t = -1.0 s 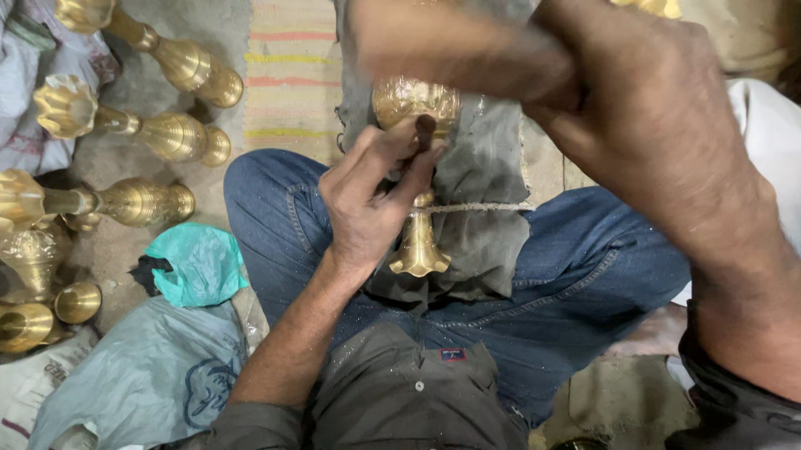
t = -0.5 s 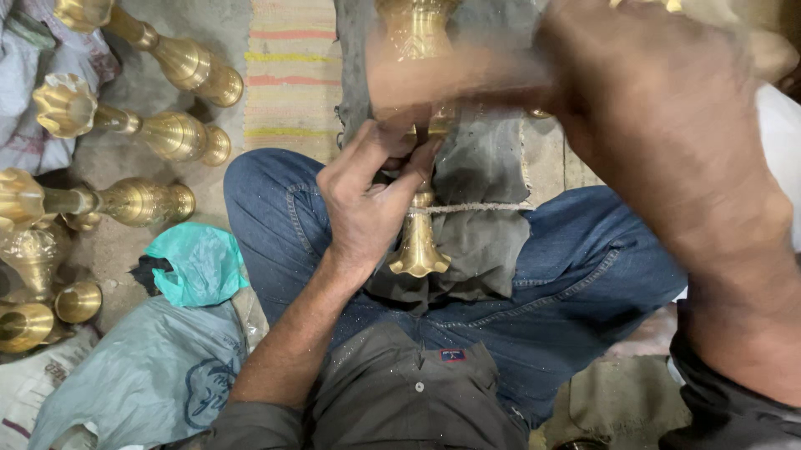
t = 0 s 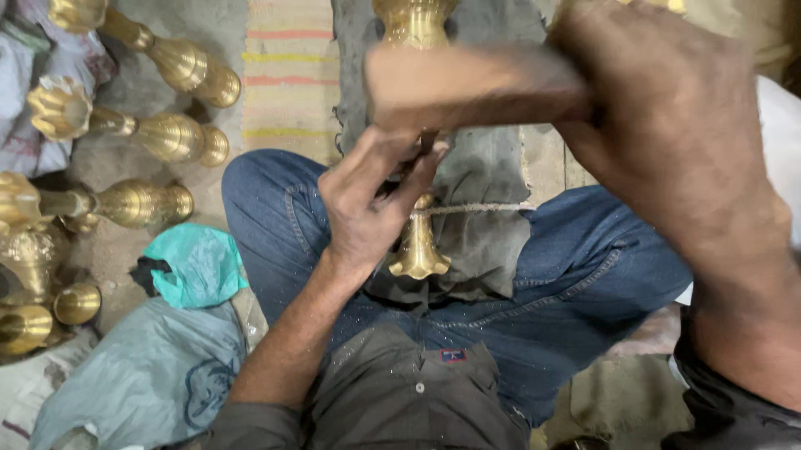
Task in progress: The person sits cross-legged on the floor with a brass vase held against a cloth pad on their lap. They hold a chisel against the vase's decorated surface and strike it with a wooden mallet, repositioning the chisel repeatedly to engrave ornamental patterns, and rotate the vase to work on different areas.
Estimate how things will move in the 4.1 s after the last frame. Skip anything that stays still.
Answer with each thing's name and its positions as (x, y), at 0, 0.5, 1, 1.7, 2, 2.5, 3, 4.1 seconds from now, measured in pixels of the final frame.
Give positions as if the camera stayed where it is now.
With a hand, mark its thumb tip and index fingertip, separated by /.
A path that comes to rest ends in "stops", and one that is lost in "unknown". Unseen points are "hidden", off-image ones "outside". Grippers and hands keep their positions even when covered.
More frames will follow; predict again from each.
wooden mallet: (551, 87) (565, 72) (562, 98) outside outside (509, 21) (565, 66) (561, 57)
metal chisel: (427, 140) (426, 132) (366, 132) (286, 132) (297, 129) (393, 98) hidden (411, 99)
engraved brass vase: (419, 131) (419, 131) (419, 131) (401, 119) (398, 106) (393, 113) stops
left hand: (436, 155)/(420, 135) (435, 154)/(418, 129) (437, 158)/(421, 138) (315, 139)/(294, 117) (319, 137)/(303, 108) (418, 128)/(403, 97) (421, 128)/(410, 99) (424, 126)/(410, 86)
right hand: (549, 96)/(586, 70) (561, 102)/(585, 60) (568, 100)/(585, 76) (440, 32)/outside outside (500, 46)/outside (606, 62)/(602, 30) (607, 88)/(614, 69)

